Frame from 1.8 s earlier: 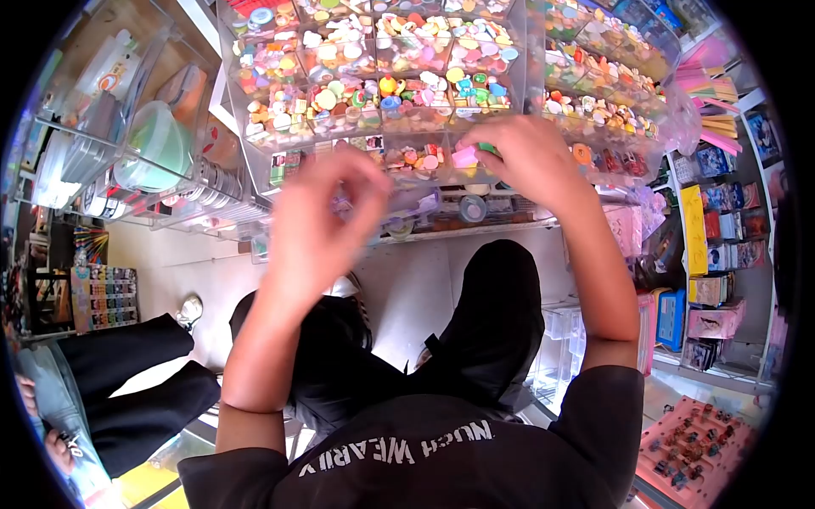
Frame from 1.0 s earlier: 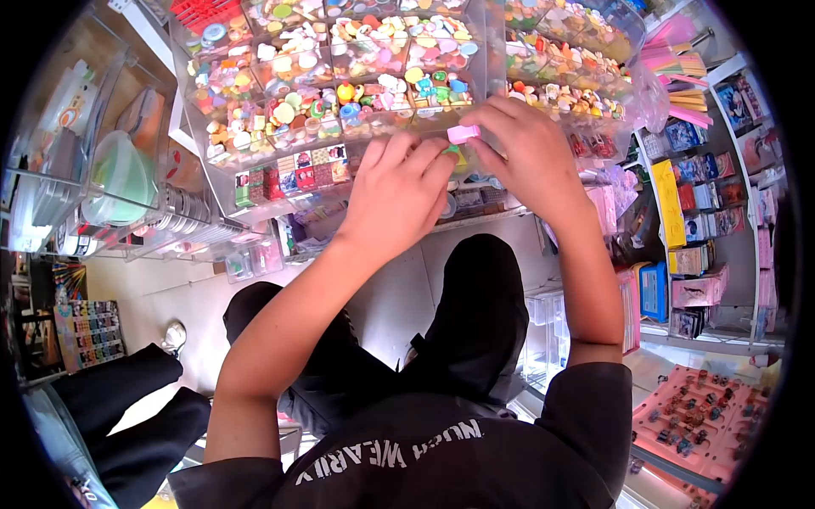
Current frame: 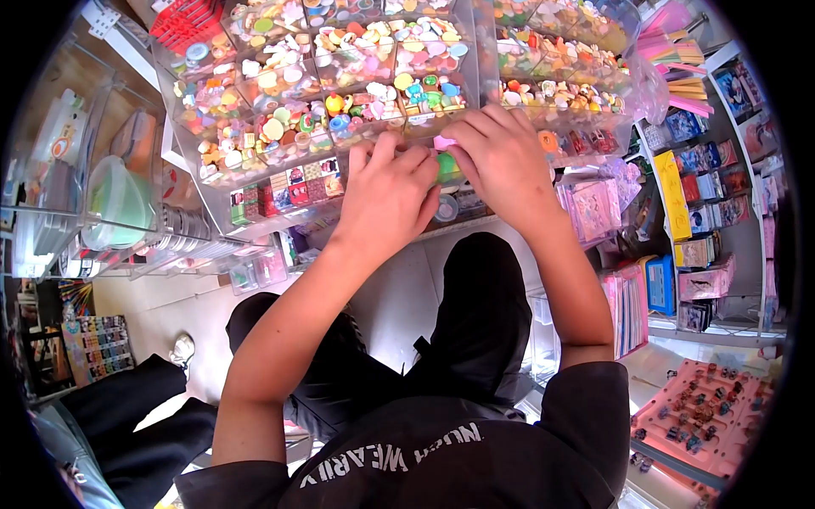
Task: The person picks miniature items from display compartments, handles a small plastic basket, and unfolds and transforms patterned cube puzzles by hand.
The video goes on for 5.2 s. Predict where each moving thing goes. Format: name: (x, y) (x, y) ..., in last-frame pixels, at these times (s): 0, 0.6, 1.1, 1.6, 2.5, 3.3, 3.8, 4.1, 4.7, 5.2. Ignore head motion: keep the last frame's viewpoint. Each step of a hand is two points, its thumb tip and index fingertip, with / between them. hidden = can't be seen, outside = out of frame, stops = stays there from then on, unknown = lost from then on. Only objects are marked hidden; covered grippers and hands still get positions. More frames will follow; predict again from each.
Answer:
small pink block: (444, 143) (442, 148) (439, 153) (433, 156) hidden hidden hidden (417, 160) hidden hidden
left hand: (431, 188)/(430, 169) (431, 195)/(440, 170) (427, 195)/(437, 173) (426, 188)/(431, 169) (413, 186)/(420, 166) (417, 186)/(421, 168) (400, 181)/(390, 175) (400, 181)/(389, 176) (399, 181)/(385, 184) (396, 184)/(381, 186)
right hand: (457, 149)/(456, 140) (463, 152)/(458, 147) (460, 156)/(458, 156) (454, 160)/(449, 158) (442, 164)/(443, 160) (442, 160)/(437, 156) (440, 162)/(422, 151) (443, 165)/(429, 160) (437, 169)/(433, 170) (436, 168)/(428, 157)

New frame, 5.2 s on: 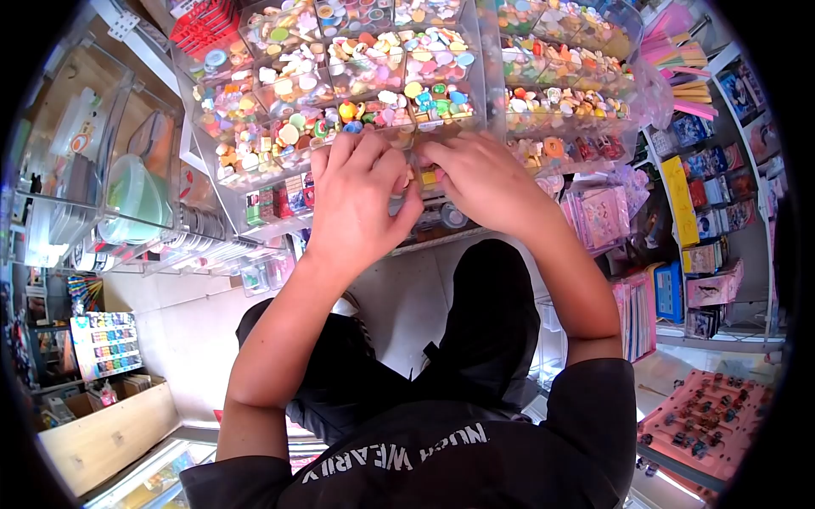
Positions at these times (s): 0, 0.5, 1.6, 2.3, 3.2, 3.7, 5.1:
left hand: (405, 188)/(391, 189) (407, 193)/(397, 189) (417, 201)/(421, 181) (423, 204)/(428, 175) (430, 211)/(438, 171) (452, 262)/(450, 252) (468, 271)/(438, 252)
right hand: (445, 173)/(437, 162) (445, 180)/(438, 159) (472, 162)/(459, 156) (445, 170)/(447, 165) (450, 171)/(443, 146) (474, 241)/(480, 233) (187, 35)/(176, 23)

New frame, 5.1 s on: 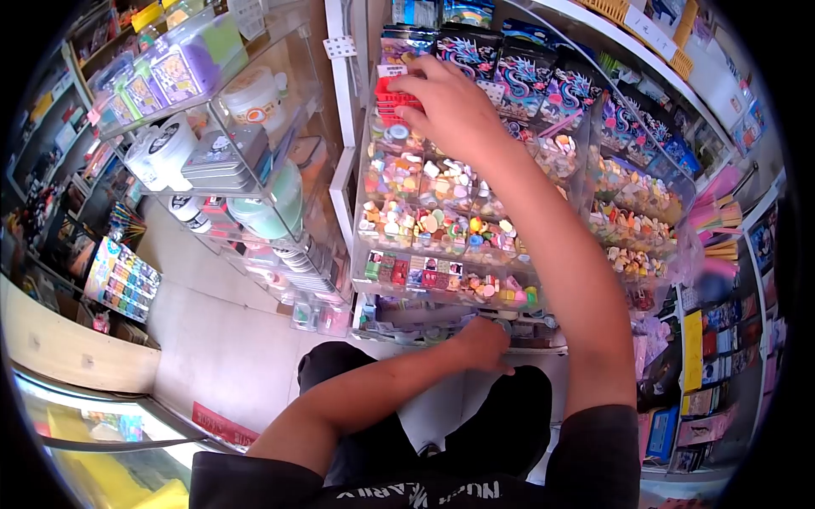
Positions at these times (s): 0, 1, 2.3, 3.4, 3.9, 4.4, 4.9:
stack of red mini baskets: (397, 98) (511, 219) (465, 150) (405, 99) stops
left hand: (509, 374)/(489, 354) (465, 188)/(482, 185) (405, 181)/(454, 191) (359, 175)/(375, 183) (363, 172)/(369, 215) (375, 178)/(390, 204) (374, 179)/(390, 204)
right hand: (401, 105)/(396, 88) (522, 250)/(538, 237) (446, 174)/(463, 110) (453, 219)/(452, 212) (582, 230)/(586, 230) (632, 170)/(632, 163) (626, 166)/(629, 161)

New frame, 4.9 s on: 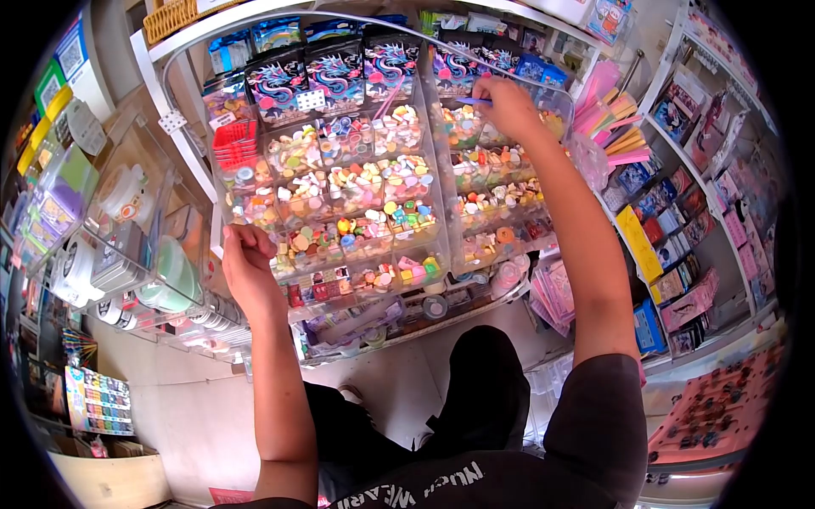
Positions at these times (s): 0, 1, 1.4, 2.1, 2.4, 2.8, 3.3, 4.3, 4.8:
purple plastic tweezers: (474, 102) (497, 102) (498, 102) (515, 101) hidden hidden hidden (510, 81) (490, 96)
right hand: (479, 106)/(480, 100) (509, 106)/(507, 100) (506, 106)/(507, 103) (509, 104)/(510, 101) (508, 109)/(496, 100) (504, 108)/(493, 99) (506, 115)/(498, 106) (508, 98)/(513, 94) (486, 111)/(495, 107)

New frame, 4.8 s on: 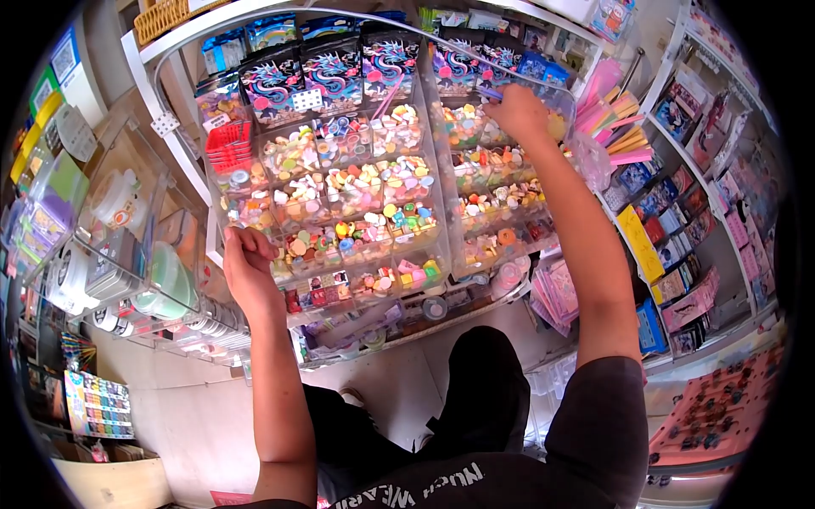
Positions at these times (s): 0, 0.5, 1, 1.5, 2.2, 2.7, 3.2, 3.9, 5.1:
purple plastic tweezers: (492, 94) (490, 94) (482, 100) (347, 103) (337, 127) (333, 121) (339, 124) (372, 114) (372, 114)
right hand: (487, 110)/(497, 106) (479, 104)/(491, 98) (474, 104)/(482, 99) (354, 109)/(356, 98) (347, 135)/(339, 124) (338, 130)/(339, 125) (338, 129)/(351, 124) (466, 188)/(485, 204) (520, 277)/(532, 257)

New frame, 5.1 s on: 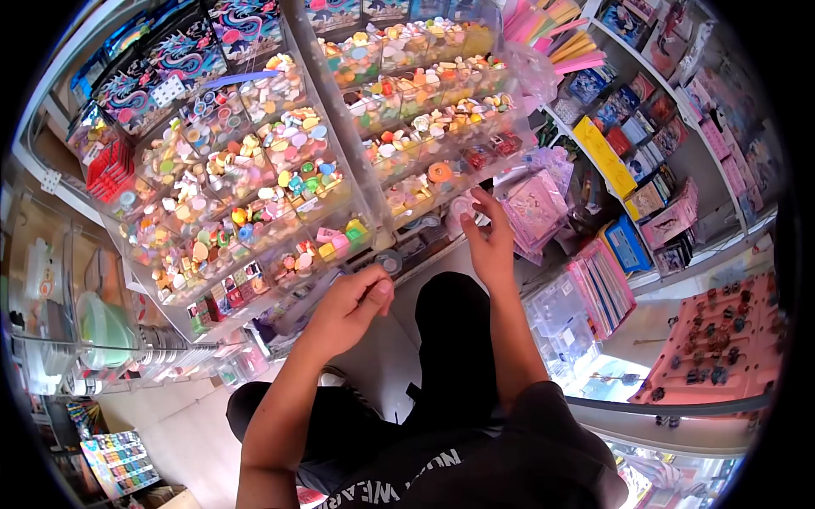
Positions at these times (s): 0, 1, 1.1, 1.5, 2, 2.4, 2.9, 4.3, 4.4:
left hand: (391, 285)/(382, 300) (391, 284)/(382, 293) (388, 283)/(381, 292) (386, 283)/(379, 291) (385, 283)/(377, 289) (385, 283)/(378, 287) (389, 284)/(381, 287) (223, 314)/(210, 284) (222, 316)/(208, 284)
right hand: (464, 217)/(475, 191) (416, 126)/(438, 120) (413, 125)/(437, 119) (422, 111)/(427, 114) (433, 114)/(427, 105) (498, 124)/(503, 133) (474, 162)/(493, 151) (267, 289)/(255, 263) (265, 290)/(256, 264)

